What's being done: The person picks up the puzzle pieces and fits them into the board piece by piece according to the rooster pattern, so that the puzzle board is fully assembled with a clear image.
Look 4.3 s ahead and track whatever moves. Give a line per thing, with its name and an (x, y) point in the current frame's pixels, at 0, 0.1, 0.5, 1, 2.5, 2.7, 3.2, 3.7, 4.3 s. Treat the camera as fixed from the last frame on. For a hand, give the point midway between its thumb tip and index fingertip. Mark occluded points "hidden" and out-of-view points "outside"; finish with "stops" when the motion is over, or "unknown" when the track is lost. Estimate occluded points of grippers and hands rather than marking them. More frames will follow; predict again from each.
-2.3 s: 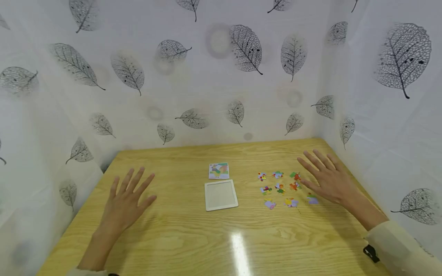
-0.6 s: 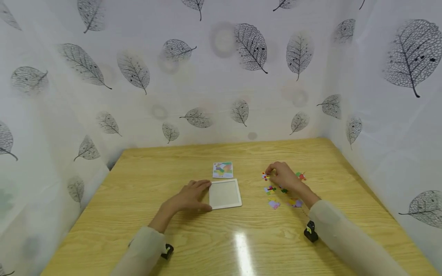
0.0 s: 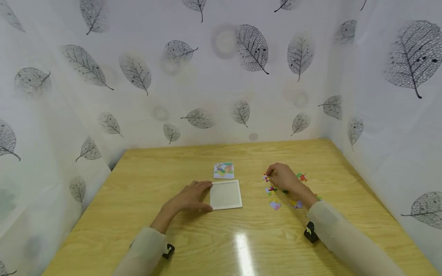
puzzle piece with rooster head: (267, 178) (266, 178) (255, 179) (240, 182) (216, 188) stops
right hand: (268, 178) (267, 178) (257, 180) (241, 183) (219, 188) (218, 187) (221, 185) (245, 177) (271, 173)

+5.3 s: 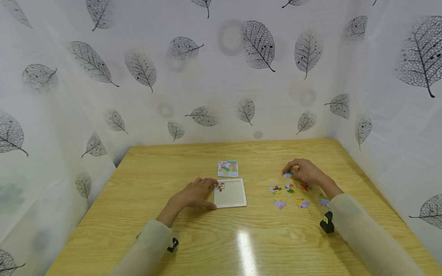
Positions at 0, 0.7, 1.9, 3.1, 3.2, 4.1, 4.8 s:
blue and green puzzle piece: (287, 175) (273, 174) (233, 184) (228, 186) stops
right hand: (287, 175) (273, 174) (236, 184) (229, 187) (229, 187) (235, 181) (264, 173)

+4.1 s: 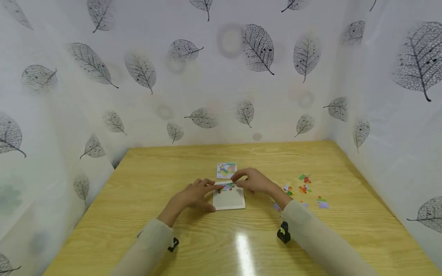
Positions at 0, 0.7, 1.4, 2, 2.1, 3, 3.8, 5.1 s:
green and red puzzle piece: (305, 179) (305, 179) (305, 179) (305, 178) (305, 178) (301, 175) (261, 178) (234, 187)
right hand: (234, 183) (263, 175) (301, 174) (306, 177) (306, 176) (301, 174) (262, 178) (235, 187)

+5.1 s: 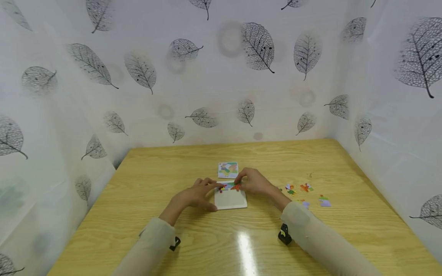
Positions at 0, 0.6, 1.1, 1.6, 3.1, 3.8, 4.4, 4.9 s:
purple and yellow-green puzzle piece: (280, 189) (280, 189) (280, 189) (280, 189) (264, 188) (236, 191) (222, 193) (221, 193)
right hand: (237, 187) (237, 187) (245, 183) (264, 184) (264, 188) (236, 193) (222, 195) (222, 195)

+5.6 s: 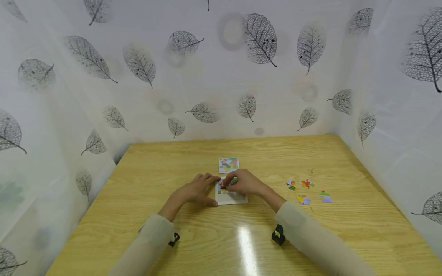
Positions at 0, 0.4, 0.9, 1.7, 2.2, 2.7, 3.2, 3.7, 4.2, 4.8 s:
green, orange and blue puzzle piece: (291, 184) (291, 184) (291, 184) (291, 185) (291, 186) (275, 183) (253, 185) (238, 188) (230, 189) (230, 190)
right hand: (225, 188) (242, 179) (267, 175) (293, 185) (292, 186) (274, 182) (253, 184) (240, 189) (231, 191) (231, 191)

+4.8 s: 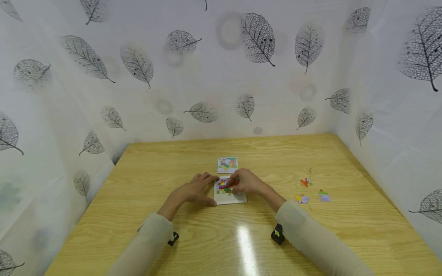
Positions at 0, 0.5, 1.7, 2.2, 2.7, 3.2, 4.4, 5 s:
orange and red puzzle piece: (306, 182) (306, 182) (306, 182) (306, 182) (305, 182) (305, 183) (257, 185) (238, 187)
right hand: (230, 191) (230, 191) (272, 177) (300, 178) (306, 182) (304, 184) (257, 185) (241, 188)

